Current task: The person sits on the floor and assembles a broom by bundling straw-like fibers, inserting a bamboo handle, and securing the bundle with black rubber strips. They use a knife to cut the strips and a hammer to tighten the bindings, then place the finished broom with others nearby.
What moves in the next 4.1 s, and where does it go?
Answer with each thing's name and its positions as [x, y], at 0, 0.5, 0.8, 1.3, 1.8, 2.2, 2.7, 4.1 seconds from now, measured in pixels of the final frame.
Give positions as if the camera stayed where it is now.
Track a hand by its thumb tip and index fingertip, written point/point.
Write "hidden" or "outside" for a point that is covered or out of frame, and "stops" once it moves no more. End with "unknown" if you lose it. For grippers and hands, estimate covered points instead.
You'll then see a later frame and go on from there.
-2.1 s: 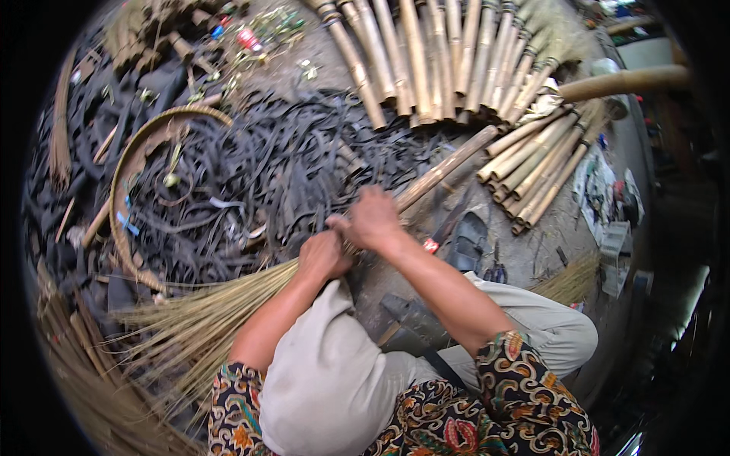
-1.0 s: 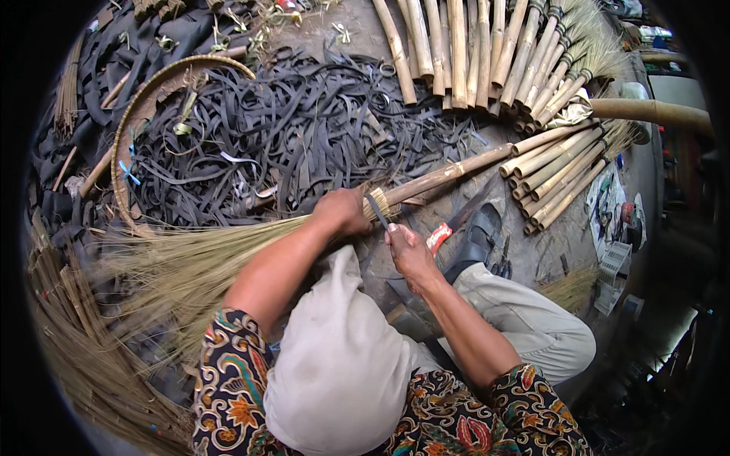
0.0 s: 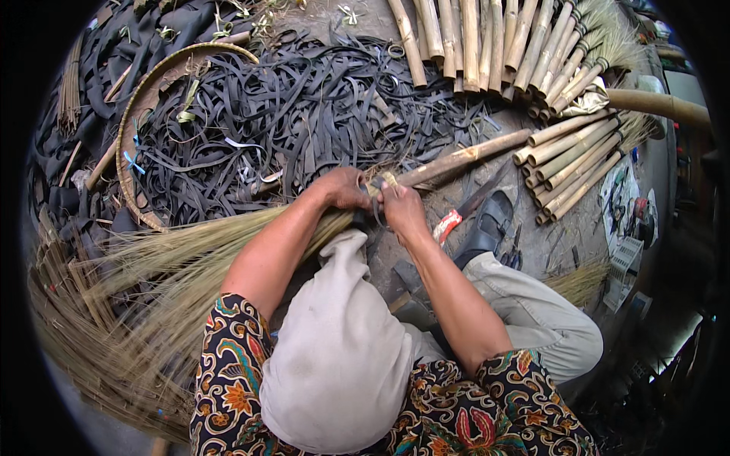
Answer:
straw broom with bamboo handle: [367, 194] [372, 201] [368, 189] [369, 192] [372, 194] [373, 194] [373, 186] [367, 224]
black rubber strip: [380, 194] [388, 194] [384, 180] [391, 181] [393, 182] [395, 185] [391, 181] [388, 216]
black rubber strip: hidden hidden hidden [373, 189] [376, 194] [377, 193] hidden [355, 236]
left hand: [368, 209]/[358, 191] [381, 224]/[376, 212] [368, 202]/[358, 181] [382, 212]/[368, 183] [387, 209]/[373, 181] [386, 218]/[371, 187] [381, 204]/[365, 179] [384, 228]/[371, 223]
right hand: [383, 183]/[380, 200] [387, 192]/[381, 207] [384, 181]/[377, 193] [392, 185]/[386, 201] [395, 180]/[389, 193] [402, 191]/[394, 204] [398, 190]/[392, 207] [391, 210]/[386, 199]

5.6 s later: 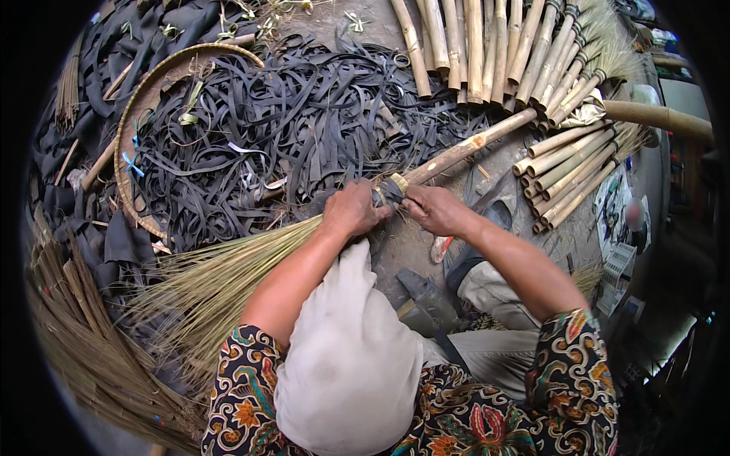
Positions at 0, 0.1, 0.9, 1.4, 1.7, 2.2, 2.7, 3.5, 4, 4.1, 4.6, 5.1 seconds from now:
long knife with red and white handle: [443, 244] [443, 244] [443, 244] [443, 244] [443, 244] [467, 215] [450, 221] [432, 227] [436, 224] [414, 238] [414, 238] [428, 232]
black rubber strip: [391, 192] [390, 191] [389, 192] [386, 190] [384, 191] [386, 192] [386, 189] [386, 191] [378, 193] stops
black rubber strip: [376, 198] [373, 195] hidden hidden [367, 212] [368, 216] hidden hidden hidden hidden hidden hidden
left hand: [388, 212]/[364, 192] [385, 209]/[362, 184] [387, 205]/[367, 191] [382, 201]/[366, 192] [376, 196]/[371, 189] [382, 193]/[375, 188] [386, 212]/[362, 190] [385, 211]/[369, 182] [374, 213]/[361, 186] stops
right hand: [407, 203]/[412, 203] [407, 206]/[410, 203] [388, 214]/[399, 208] [396, 207]/[403, 197] [398, 211]/[405, 203] [446, 221]/[466, 223] [443, 228]/[439, 239] [428, 235]/[432, 245] [427, 235]/[427, 242] [419, 242]/[422, 249] stops

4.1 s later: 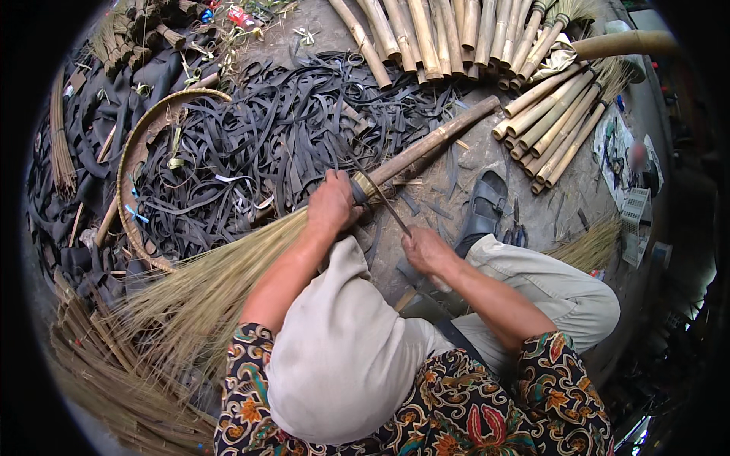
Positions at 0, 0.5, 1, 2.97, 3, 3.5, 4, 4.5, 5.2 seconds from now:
long knife with red and white handle: [401, 226] [402, 225] [413, 216] [412, 214] [411, 214] [413, 216] [413, 216] [415, 210] [464, 185]
black rubber strip: [358, 192] [360, 190] [362, 190] [357, 191] [358, 190] [360, 189] [358, 188] [364, 187] [376, 186]
left hand: [362, 210]/[342, 183] [362, 207]/[342, 182] [364, 209]/[341, 185] [362, 208]/[341, 183] [363, 207]/[341, 182] [364, 211]/[341, 188] [367, 205]/[341, 179] [368, 210]/[345, 178] [350, 235]/[334, 195]
right hand: [410, 228]/[416, 235] [411, 228]/[414, 237] [413, 231]/[415, 235] [408, 232]/[412, 232] [408, 231]/[412, 231] [409, 231]/[412, 232] [413, 228]/[416, 231] [416, 224]/[420, 228] [385, 214]/[391, 207]

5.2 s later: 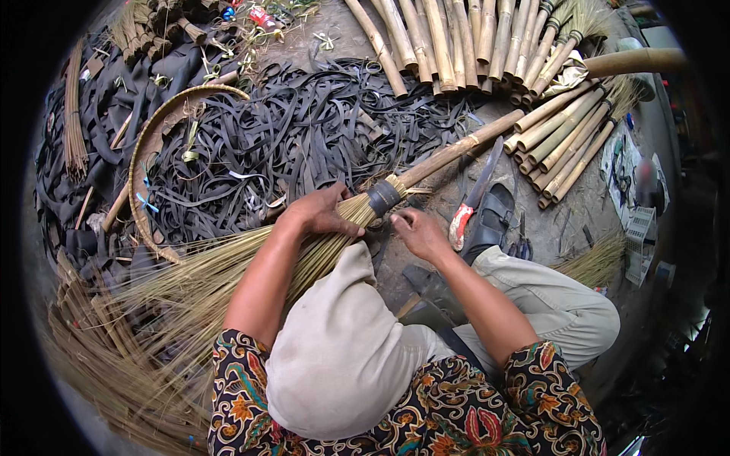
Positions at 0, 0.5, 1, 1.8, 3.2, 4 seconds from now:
black rubber strip: [378, 202] [364, 197] [345, 196] [351, 204] [471, 202] [471, 202]
black rubber strip: hidden hidden hidden hidden [381, 251] [394, 213]
left hand: [360, 238]/[346, 199] [354, 238]/[341, 189] [355, 237]/[341, 206] [364, 237]/[351, 203] [347, 237]/[329, 197] [362, 229]/[342, 197]
right hand: [395, 220]/[400, 214] [379, 221]/[381, 224] [385, 204]/[382, 223] [391, 227]/[396, 222] [385, 238]/[384, 230] [414, 193]/[410, 196]

